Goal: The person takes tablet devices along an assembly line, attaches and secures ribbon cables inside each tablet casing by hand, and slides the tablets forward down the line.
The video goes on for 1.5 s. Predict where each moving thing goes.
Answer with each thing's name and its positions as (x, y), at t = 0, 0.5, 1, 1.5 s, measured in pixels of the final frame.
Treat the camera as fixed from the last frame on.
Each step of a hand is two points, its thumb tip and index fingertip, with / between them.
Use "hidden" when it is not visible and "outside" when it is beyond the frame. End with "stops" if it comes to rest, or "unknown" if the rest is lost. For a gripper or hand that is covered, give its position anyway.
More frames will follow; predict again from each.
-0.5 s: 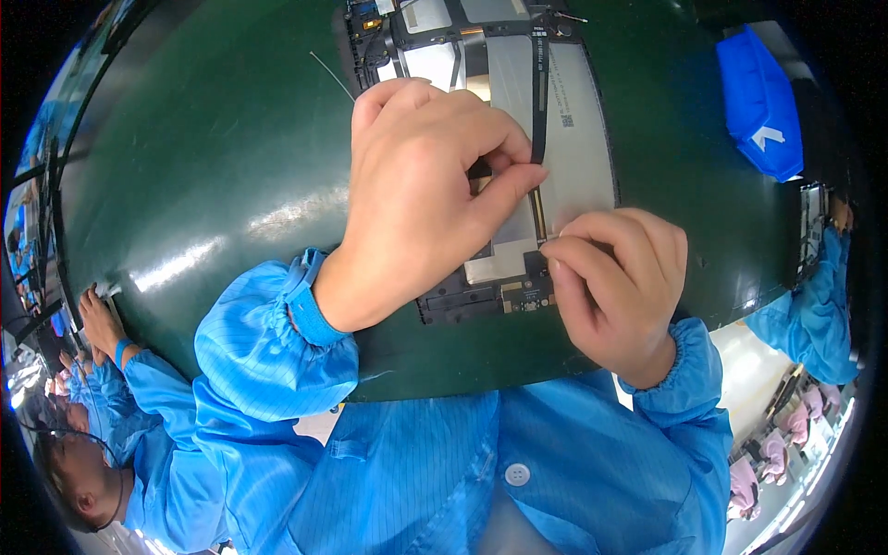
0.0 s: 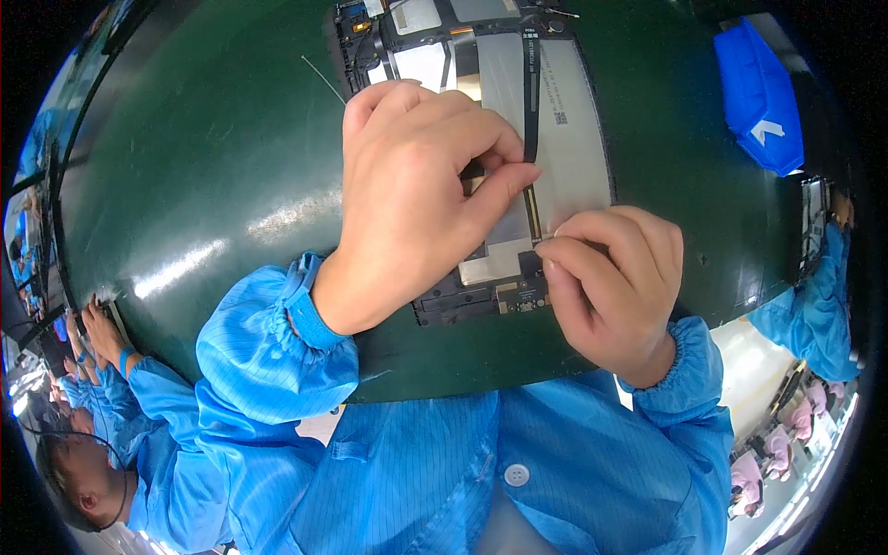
open tablet casing: (479, 146) (479, 146) (493, 129) outside
long black ribbon cable: (531, 137) (525, 133) (531, 132) outside
left hand: (517, 172)/(493, 163) (508, 158)/(503, 89) (460, 227)/(391, 141) (485, 175)/(425, 81)
right hand: (557, 266)/(555, 248) (549, 285)/(552, 255) (589, 177)/(621, 96) unknown

